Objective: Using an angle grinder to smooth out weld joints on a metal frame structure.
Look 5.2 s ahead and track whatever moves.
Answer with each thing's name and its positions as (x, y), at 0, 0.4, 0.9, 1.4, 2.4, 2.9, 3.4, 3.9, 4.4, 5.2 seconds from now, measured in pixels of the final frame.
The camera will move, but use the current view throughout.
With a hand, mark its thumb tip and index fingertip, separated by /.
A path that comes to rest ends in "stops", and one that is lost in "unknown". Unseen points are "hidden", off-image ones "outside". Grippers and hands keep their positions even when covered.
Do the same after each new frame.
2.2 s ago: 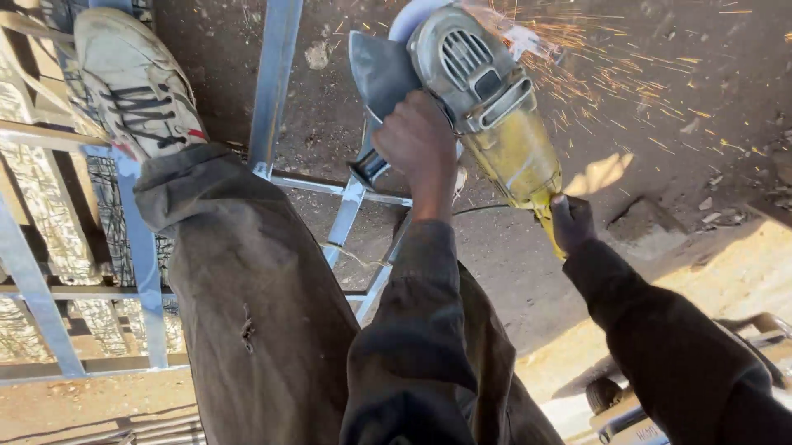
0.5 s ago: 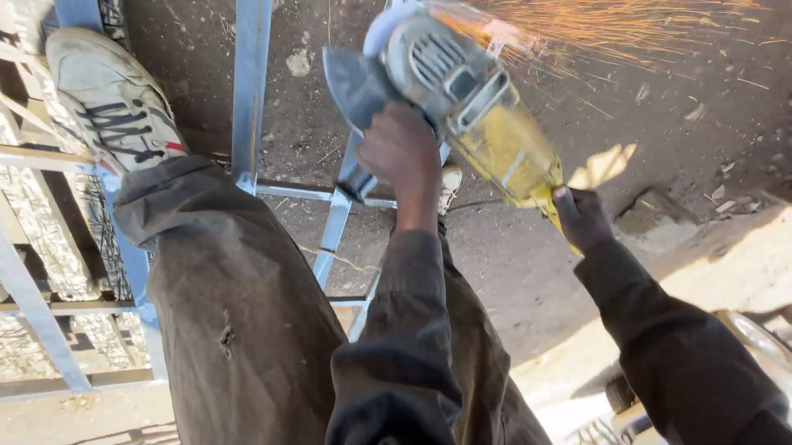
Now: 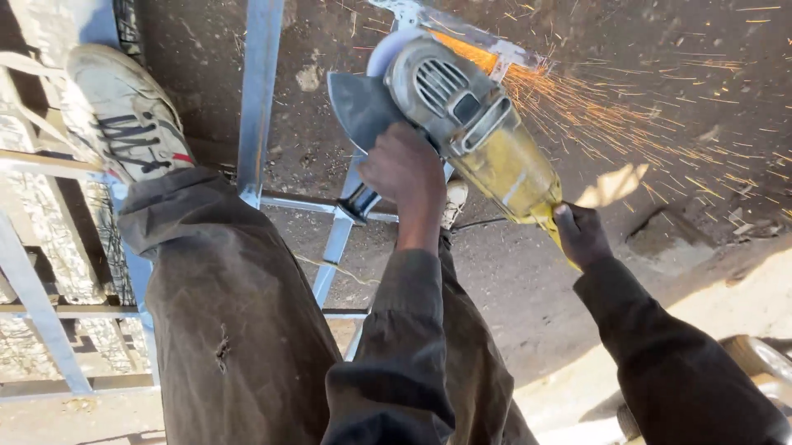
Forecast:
yellow angle grinder: (480, 136) (489, 132) (521, 74) (471, 149) (391, 61) (411, 74) (409, 96) (266, 70) (267, 94) (279, 98)
left hand: (398, 139)/(410, 145) (410, 136)/(421, 142) (431, 86)/(435, 105) (405, 158)/(411, 170) (290, 74)/(303, 80) (306, 93)/(326, 97) (317, 119)/(331, 122) outside/(153, 3) (176, 25)/(179, 46) (168, 57)/(182, 66)
right hand: (556, 200)/(558, 225) (568, 196)/(569, 225) (611, 160)/(628, 191) (570, 205)/(567, 212) (488, 149)/(479, 185) (529, 147)/(529, 184) (507, 165)/(510, 195) (340, 194)/(341, 223) (333, 217)/(329, 244) (364, 208)/(352, 237)

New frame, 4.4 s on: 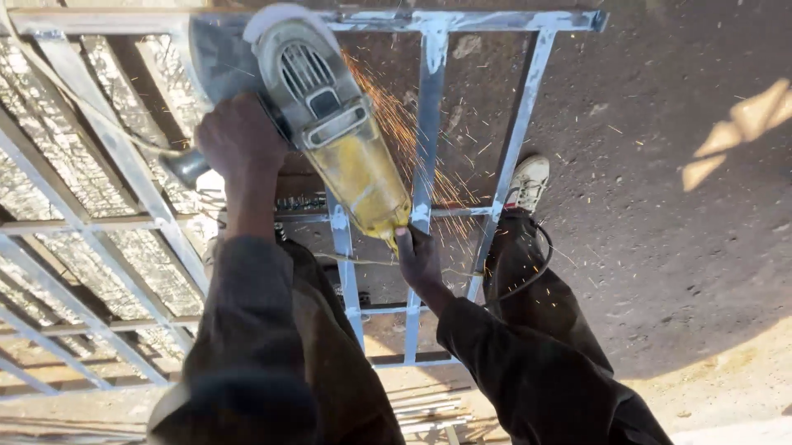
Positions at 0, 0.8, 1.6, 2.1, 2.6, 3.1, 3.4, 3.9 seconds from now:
yellow angle grinder: (334, 138) (344, 139) (359, 130) (380, 130) (389, 119) (376, 114) (380, 106) (378, 126)
left hand: (265, 108)/(269, 122) (263, 135)/(273, 138) (291, 143)/(300, 150) (323, 164)/(332, 172) (315, 155)/(325, 159) (319, 146)/(326, 149) (326, 154)/(330, 155) (323, 166)/(328, 169)
right hand: (405, 227)/(407, 250) (432, 214)/(427, 241) (466, 195)/(466, 216) (500, 179)/(503, 196) (504, 169)/(511, 191) (503, 161)/(505, 173) (500, 161)/(507, 170) (496, 163)/(506, 174)

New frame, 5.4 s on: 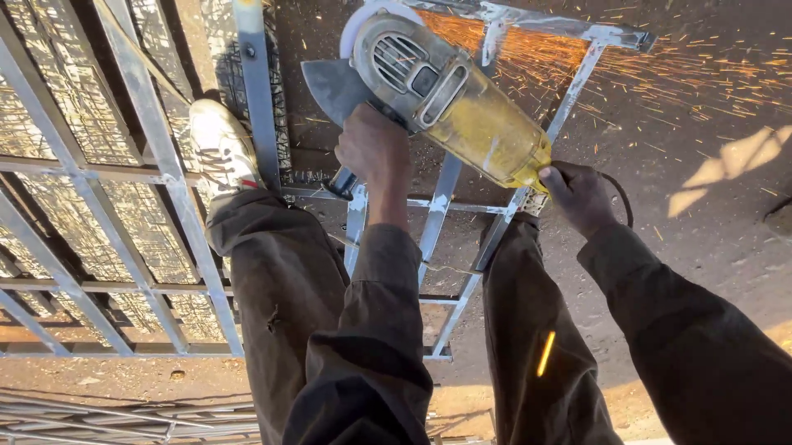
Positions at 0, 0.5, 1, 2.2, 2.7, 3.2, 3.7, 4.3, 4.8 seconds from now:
yellow angle grinder: (448, 106) (430, 95) (409, 104) (329, 121) (335, 71) (381, 32) (373, 21) (377, 46) (325, 97)
left hand: (370, 126)/(382, 132) (362, 124)/(368, 129) (350, 123)/(354, 129) (283, 163)/(295, 171) (262, 103)/(264, 110) (324, 84)/(326, 94) (313, 75)/(321, 83) (317, 95)/(319, 111) (250, 111)/(258, 118)
right hand: (540, 167)/(550, 194) (526, 157)/(538, 180) (518, 159)/(536, 182) (439, 152)/(464, 170) (464, 112)/(486, 144) (520, 83)/(557, 115) (524, 54)/(572, 87) (508, 82)/(547, 108) (428, 165)/(441, 185)

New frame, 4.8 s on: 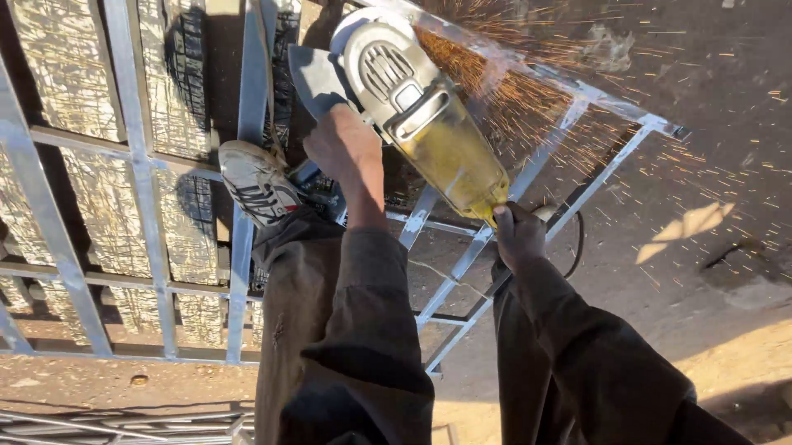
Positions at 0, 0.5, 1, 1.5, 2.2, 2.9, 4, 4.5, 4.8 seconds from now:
yellow angle grinder: (421, 126) (431, 123) (443, 128) (441, 123) (428, 155) (415, 123) (414, 256) (367, 213) (370, 215)
beige electrical cable: (267, 74) (267, 74) (267, 74) (267, 74) (267, 74) (267, 74) (267, 74) (367, 70) (427, 67)
left hand: (351, 127)/(355, 135) (370, 121)/(369, 129) (370, 124)/(375, 133) (370, 123)/(368, 133) (363, 178)/(364, 183) (362, 135)/(356, 144) (387, 291)/(373, 296) (356, 263)/(348, 269) (369, 263)/(353, 264)
right hand: (501, 202)/(500, 219) (510, 208)/(506, 229) (516, 214)/(513, 234) (517, 201)/(514, 224) (517, 214)/(522, 214) (511, 198)/(502, 213) (484, 205)/(488, 259) unknown

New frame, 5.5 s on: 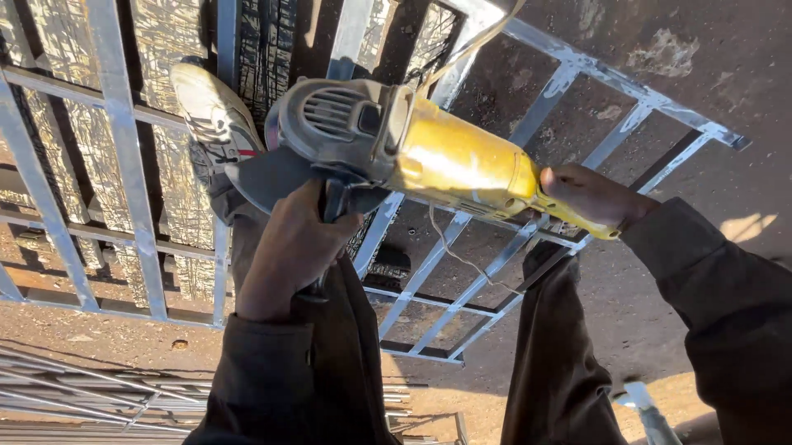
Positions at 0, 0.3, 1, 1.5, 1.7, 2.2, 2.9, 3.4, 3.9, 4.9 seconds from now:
yellow angle grinder: (415, 148) (404, 61) (410, 59) (452, 31) (451, 11) outside (445, 34) (419, 61) stops
left hand: (355, 204)/(346, 208) (337, 76)/(328, 85) (335, 99)/(339, 81) (381, 90)/(376, 56) (378, 80)/(388, 76) (389, 60)/(383, 49) (381, 77)/(375, 77) (360, 89)/(344, 72) (347, 90)/(346, 65) (359, 77)/(352, 60)
right hand: (539, 164)/(526, 209) (529, 97)/(536, 147) (508, 143)/(503, 154) (585, 97)/(581, 118) (592, 69)/(610, 113) (598, 30)/(611, 68) (559, 95)/(565, 152) (507, 142)/(508, 178) (501, 150)/(507, 176) (495, 169)/(502, 158)

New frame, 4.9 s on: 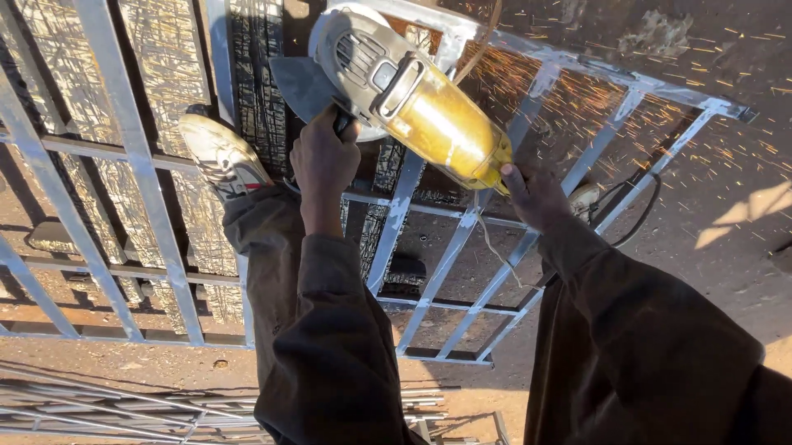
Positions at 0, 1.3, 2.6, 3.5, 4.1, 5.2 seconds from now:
yellow angle grinder: (408, 99) (387, 84) (385, 102) (400, 92) (384, 80) (391, 103)
left hand: (351, 119)/(344, 103) (336, 117)/(323, 99) (341, 134)/(322, 112) (353, 123)/(337, 103) (333, 113)/(327, 102) (334, 124)/(315, 102)
right hand: (494, 184)/(499, 173) (490, 140)/(503, 180) (493, 152)/(496, 167) (506, 145)/(513, 161) (494, 143)/(492, 162) (487, 154)/(493, 186)

